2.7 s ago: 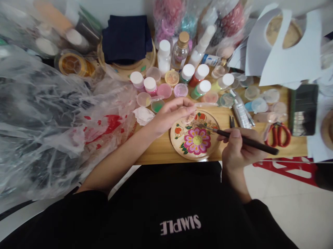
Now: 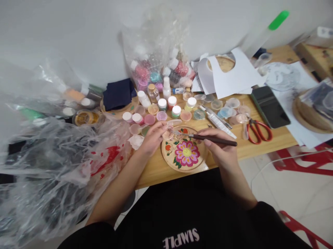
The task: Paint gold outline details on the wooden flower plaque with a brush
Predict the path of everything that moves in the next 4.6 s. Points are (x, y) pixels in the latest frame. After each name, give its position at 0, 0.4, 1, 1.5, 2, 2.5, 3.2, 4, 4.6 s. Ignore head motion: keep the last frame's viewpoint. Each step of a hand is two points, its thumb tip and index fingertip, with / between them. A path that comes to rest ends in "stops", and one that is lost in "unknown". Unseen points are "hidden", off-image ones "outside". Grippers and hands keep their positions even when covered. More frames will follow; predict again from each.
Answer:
dark-handled palette knife: (206, 138) (205, 141) (212, 138) (209, 135) (218, 137) (213, 147) (212, 141) (210, 142) (209, 139)
right hand: (203, 140)/(202, 135) (201, 143)/(198, 137) (205, 139)/(204, 134) (202, 134)/(201, 132) (212, 136)/(210, 134) (210, 149)/(208, 144) (210, 143)/(210, 139) (211, 137)/(210, 139) (213, 136)/(210, 137)

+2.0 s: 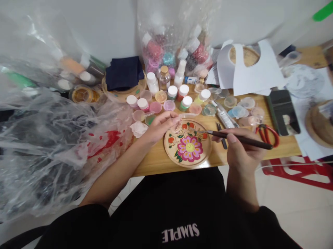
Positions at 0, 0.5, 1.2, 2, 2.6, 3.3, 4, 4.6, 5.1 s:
dark-handled palette knife: (232, 137) (220, 146) (221, 140) (219, 140) (219, 138) (216, 149) (207, 149) stops
round wooden flower plaque: (188, 143) (188, 143) (188, 143) (188, 143) (186, 145) (174, 158) stops
right hand: (225, 135)/(224, 132) (216, 147)/(215, 142) (218, 141)/(219, 137) (222, 136)/(218, 138) (225, 134)/(219, 135) (222, 145)/(216, 147) (209, 144)/(206, 148) stops

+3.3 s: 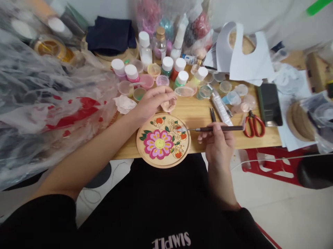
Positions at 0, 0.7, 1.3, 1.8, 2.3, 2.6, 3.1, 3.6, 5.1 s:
dark-handled palette knife: (210, 129) (200, 129) stops
right hand: (216, 123)/(209, 128) (203, 122)/(199, 129) stops

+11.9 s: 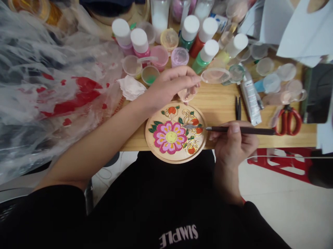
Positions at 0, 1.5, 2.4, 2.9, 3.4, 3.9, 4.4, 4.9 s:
dark-handled palette knife: (229, 129) (226, 143) stops
right hand: (233, 123)/(224, 127) (222, 135)/(222, 140) (221, 137)/(222, 142) (220, 138)/(220, 142) (217, 138)/(218, 141) (219, 137)/(220, 141) stops

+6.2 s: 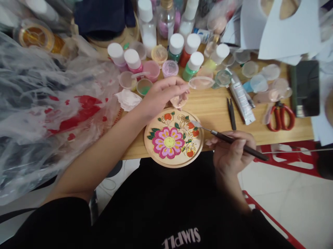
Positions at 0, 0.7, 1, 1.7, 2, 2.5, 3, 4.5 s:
dark-handled palette knife: (229, 140) (201, 173) (215, 165) (212, 170) (224, 161) (244, 137) (230, 140) (229, 140)
round wooden flower plaque: (174, 138) (175, 138) (180, 137) (184, 133) (188, 132) (191, 131) stops
left hand: (189, 84)/(187, 93) (190, 83)/(183, 92) (185, 85)/(186, 93) (185, 83)/(181, 89) stops
right hand: (236, 141)/(231, 137) (204, 181)/(190, 176) (216, 172)/(203, 166) (218, 176)/(203, 171) (229, 165)/(215, 159) (248, 134)/(237, 130) (226, 136)/(219, 134) (222, 135)/(219, 134)

